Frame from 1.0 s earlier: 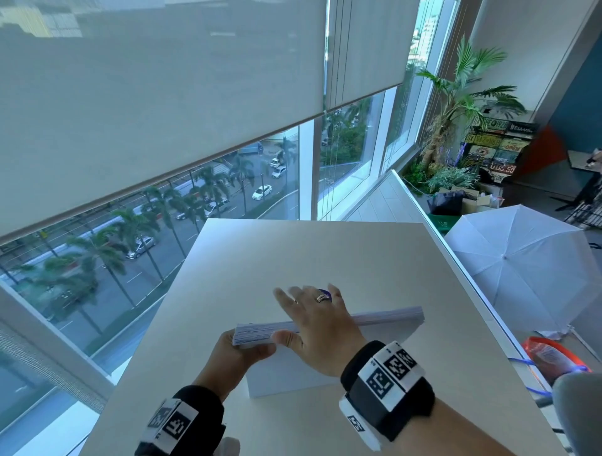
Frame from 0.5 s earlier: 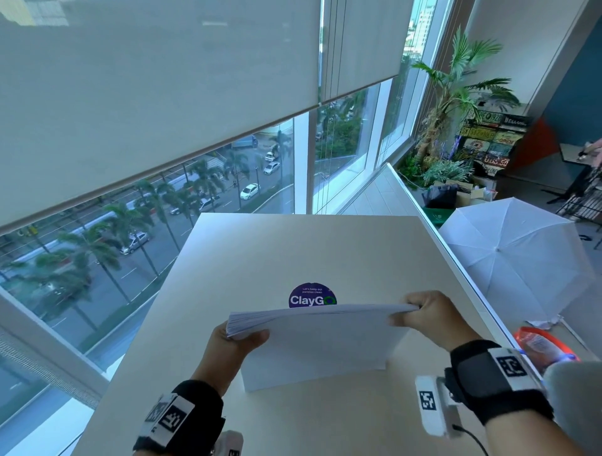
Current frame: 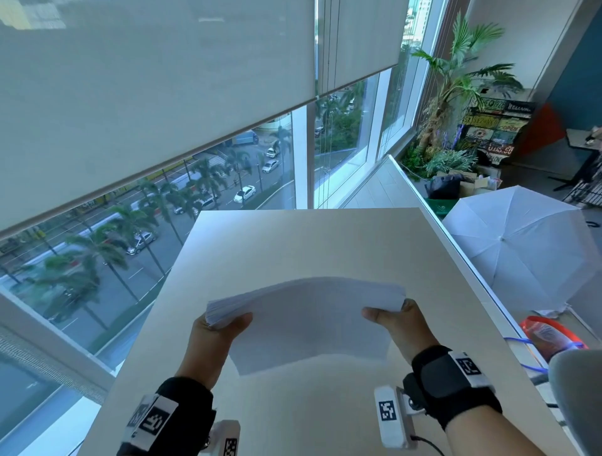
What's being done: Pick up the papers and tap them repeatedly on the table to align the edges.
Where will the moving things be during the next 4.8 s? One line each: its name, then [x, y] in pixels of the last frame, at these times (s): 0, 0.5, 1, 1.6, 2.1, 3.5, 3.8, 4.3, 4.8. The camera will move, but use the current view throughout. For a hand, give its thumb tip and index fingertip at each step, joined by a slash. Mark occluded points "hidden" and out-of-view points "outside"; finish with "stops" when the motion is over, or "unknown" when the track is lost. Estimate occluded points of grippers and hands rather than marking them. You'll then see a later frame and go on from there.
stack of white paper: [309, 321] [303, 336] [304, 336] [297, 336] [303, 302] [315, 303] [314, 298] stops
left hand: [254, 320]/[248, 308] [246, 315]/[243, 280] [255, 327]/[251, 281] [238, 337]/[232, 317] [248, 327]/[250, 325] [263, 323]/[263, 321] [262, 326]/[260, 322] [262, 323]/[252, 322] [268, 337]/[267, 322]
right hand: [362, 316]/[364, 307] [350, 336]/[347, 320] [346, 344]/[346, 324] [348, 345]/[347, 330] [348, 324]/[347, 324] [373, 324]/[369, 321] [374, 325]/[373, 315] [370, 324]/[378, 317] [370, 336]/[367, 324]

